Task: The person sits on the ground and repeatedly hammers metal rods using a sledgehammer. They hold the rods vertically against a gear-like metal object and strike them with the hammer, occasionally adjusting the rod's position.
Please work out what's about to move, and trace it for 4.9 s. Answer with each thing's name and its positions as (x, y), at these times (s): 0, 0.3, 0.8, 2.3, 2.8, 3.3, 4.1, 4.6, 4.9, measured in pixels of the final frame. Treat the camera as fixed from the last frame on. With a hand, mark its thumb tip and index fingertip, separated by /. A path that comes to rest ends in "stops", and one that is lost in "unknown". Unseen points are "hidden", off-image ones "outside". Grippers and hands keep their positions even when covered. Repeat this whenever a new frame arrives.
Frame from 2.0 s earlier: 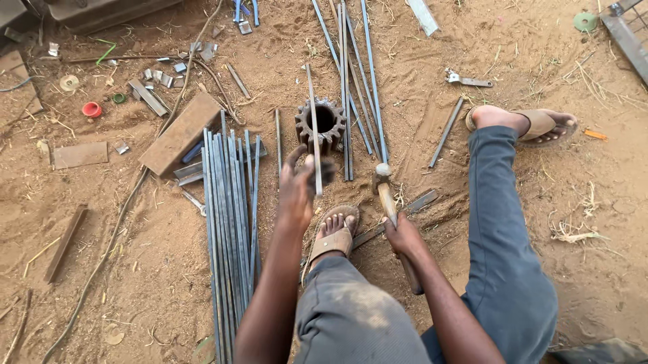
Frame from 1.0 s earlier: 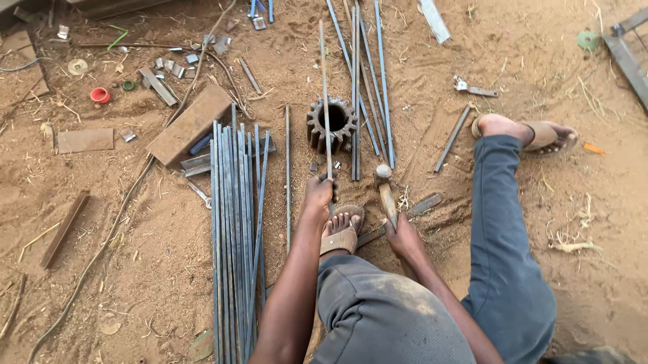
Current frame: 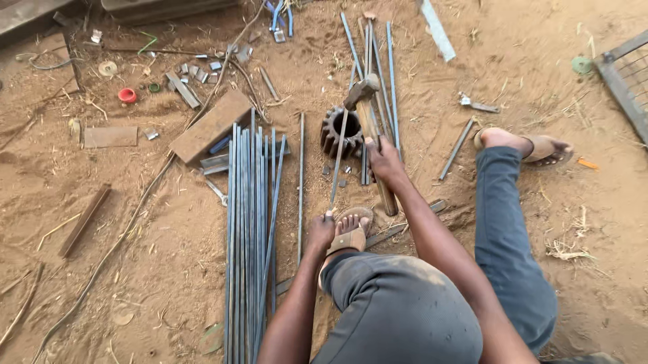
sledgehammer with wooden handle: (371, 131) (386, 102) (379, 108) (381, 153) (379, 155) (379, 158) (386, 138) (365, 126) (374, 102)
thin metal rod: (341, 142) (340, 147) (336, 162) (344, 124) (352, 90) (352, 78) (338, 148) (331, 181) (334, 171)
left hand: (330, 212)/(333, 227) (324, 222)/(326, 235) (319, 240)/(320, 251) (334, 194)/(339, 199) (349, 106)/(364, 108) (346, 84)/(358, 98) (324, 227)/(321, 228) (320, 251)/(319, 255) (319, 253)/(316, 254)
right hand: (369, 141)/(373, 141) (379, 130)/(380, 129) (375, 129)/(375, 132) (377, 160)/(381, 163) (375, 166)/(385, 168) (375, 170)/(384, 171) (383, 156)/(385, 160) (363, 136)/(369, 140) (366, 122)/(371, 122)

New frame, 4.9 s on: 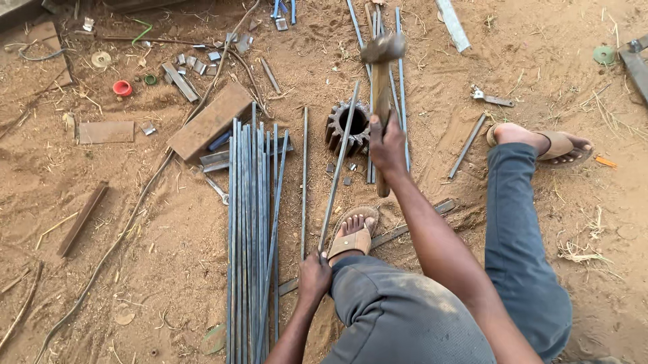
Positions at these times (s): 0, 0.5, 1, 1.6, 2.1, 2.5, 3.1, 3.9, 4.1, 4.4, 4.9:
sledgehammer with wooden handle: (381, 99) (382, 153) (379, 160) (378, 160) (381, 162) (403, 121) (391, 120) (380, 160) stops
thin metal rod: (338, 170) (339, 142) (349, 101) (350, 100) (344, 104) (346, 115) (349, 105) (354, 98) (360, 80) (358, 71) (353, 98)
left hand: (323, 254)/(320, 255) (334, 204)/(339, 201) (346, 113)/(362, 119) (347, 113)/(365, 114) (347, 169)/(357, 174) (343, 165)/(351, 173) (347, 174)/(346, 184) (350, 124)/(365, 127) (356, 105)/(372, 106) (356, 88)/(364, 97) (352, 140)/(358, 142)
right hand: (373, 121)/(378, 120) (378, 163)/(380, 168) (375, 172)/(388, 170) (374, 173)/(382, 175) (377, 176)/(381, 178) (392, 145)/(393, 147) (383, 141)/(385, 143) (375, 169)/(381, 173) (374, 169)/(384, 168) (375, 171)/(382, 173) (375, 170)/(379, 174)

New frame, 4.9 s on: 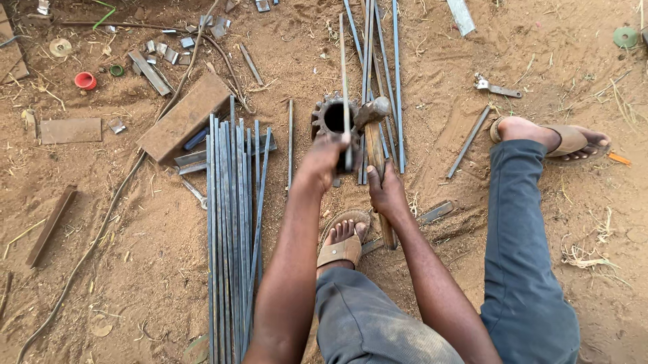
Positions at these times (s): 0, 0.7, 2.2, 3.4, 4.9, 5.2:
sledgehammer with wooden handle: (376, 158) (389, 116) (393, 214) (406, 242) (401, 208) (397, 213)
thin metal rod: (345, 91) (340, 93) (343, 72) (338, 126) (352, 87) (353, 70)
left hand: (344, 139)/(351, 140) (337, 156)/(345, 158) (340, 102)/(362, 109) (346, 208)/(353, 218) (343, 112)/(361, 112) (352, 90)/(366, 87)
right hand: (370, 169)/(375, 173) (379, 146)/(382, 145) (388, 221)/(392, 223) (403, 246)/(403, 254) (396, 217)/(397, 220) (394, 221)/(397, 226)

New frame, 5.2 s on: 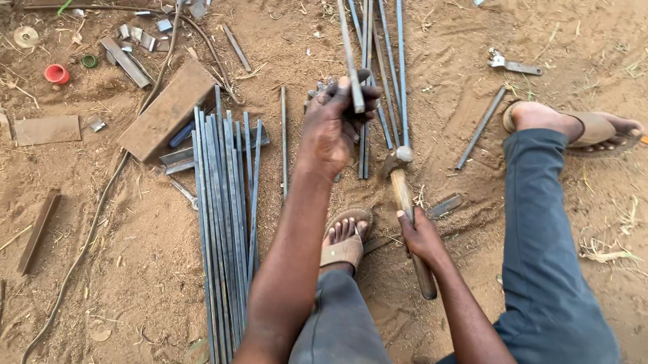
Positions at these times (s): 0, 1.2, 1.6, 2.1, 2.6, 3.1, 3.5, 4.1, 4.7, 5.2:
sledgehammer with wooden handle: (405, 206) (407, 204) (406, 199) (357, 131) (359, 131) (373, 152) (374, 149) (373, 149) (373, 150) (380, 149)
thin metal rod: (349, 56) (336, 84) (335, 111) (327, 140) (330, 135) (326, 118) (324, 83) (328, 71) (332, 98) (322, 118)
left hand: (348, 80)/(367, 76) (333, 145)/(343, 145) (320, 211)/(326, 219) (313, 238)/(317, 249) (315, 235)/(320, 245) (330, 175)/(338, 176) (323, 98)/(346, 107) (312, 79)/(343, 95) (326, 129)/(342, 138) (304, 217)/(303, 209)
right hand: (401, 216)/(405, 221) (401, 216)/(403, 219) (401, 213)/(402, 214) (363, 141)/(364, 146) (359, 139)/(365, 140) (369, 166)/(375, 164) (367, 164)/(379, 158) (368, 163)/(375, 168) (368, 164)/(374, 168) (374, 165)/(379, 163)

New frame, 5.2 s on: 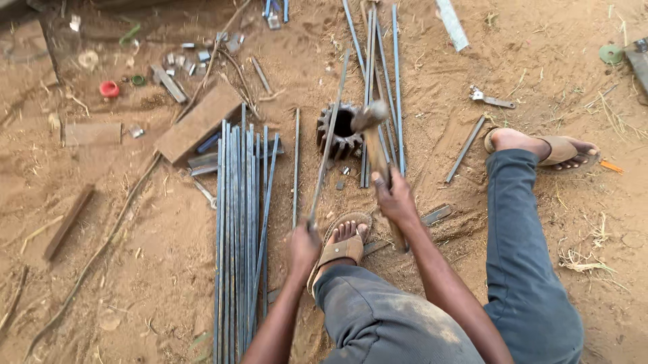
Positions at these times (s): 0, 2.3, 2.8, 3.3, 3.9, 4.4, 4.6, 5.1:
sledgehammer with wooden handle: (378, 162) (414, 233) (414, 233) (414, 237) (409, 235) (406, 146) (367, 153) (365, 148)
thin metal rod: (329, 142) hidden (342, 106) (364, 98) (345, 119) (341, 170) (334, 172) (332, 183)
left hand: (311, 226)/(310, 220) (282, 38)/(285, 44) (348, 127)/(340, 103) (363, 112)/(371, 116) (332, 190)/(341, 198) (318, 259)/(327, 271) (318, 255)/(326, 268) (312, 276)/(319, 290)
right hand: (374, 174)/(377, 174) (411, 244)/(415, 245) (411, 244)/(417, 245) (411, 247)/(416, 251) (404, 244)/(408, 249) (395, 167)/(399, 165) (365, 163)/(364, 167) (364, 163)/(378, 148)

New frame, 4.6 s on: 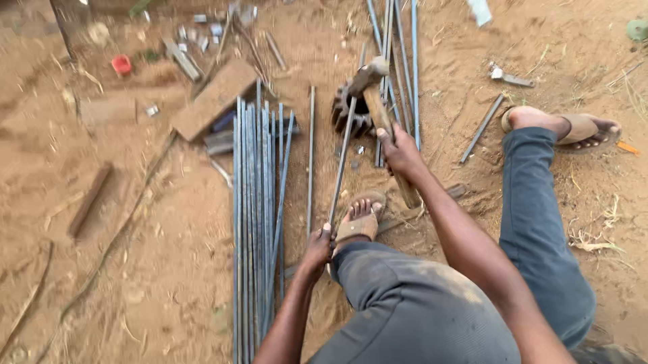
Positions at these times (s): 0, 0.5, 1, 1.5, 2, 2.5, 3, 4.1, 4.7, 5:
sledgehammer with wooden handle: (382, 121) (379, 116) (401, 187) (394, 198) (393, 197) (395, 194) (373, 128) (391, 109) (383, 110) (414, 184)
thin metal rod: (345, 144) (342, 155) (358, 111) (373, 70) (374, 69) (354, 104) (347, 140) (335, 171) (337, 174) (304, 178)
left hand: (328, 226)/(335, 240) (321, 247)/(328, 261) (358, 171)/(360, 174) (369, 84)/(378, 94) (368, 77)/(376, 97) (341, 176)/(345, 183) (335, 229)/(338, 235) (311, 260)/(308, 260) (314, 252)/(313, 260) (298, 264)/(299, 277)
right hand: (379, 132)/(378, 136) (378, 131)/(392, 117) (397, 199)/(397, 204) (391, 208)/(392, 211) (389, 209)/(390, 213) (391, 205)/(390, 211) (377, 142)/(385, 137) (389, 124)/(388, 124) (381, 123)/(382, 124) (411, 193)/(412, 200)

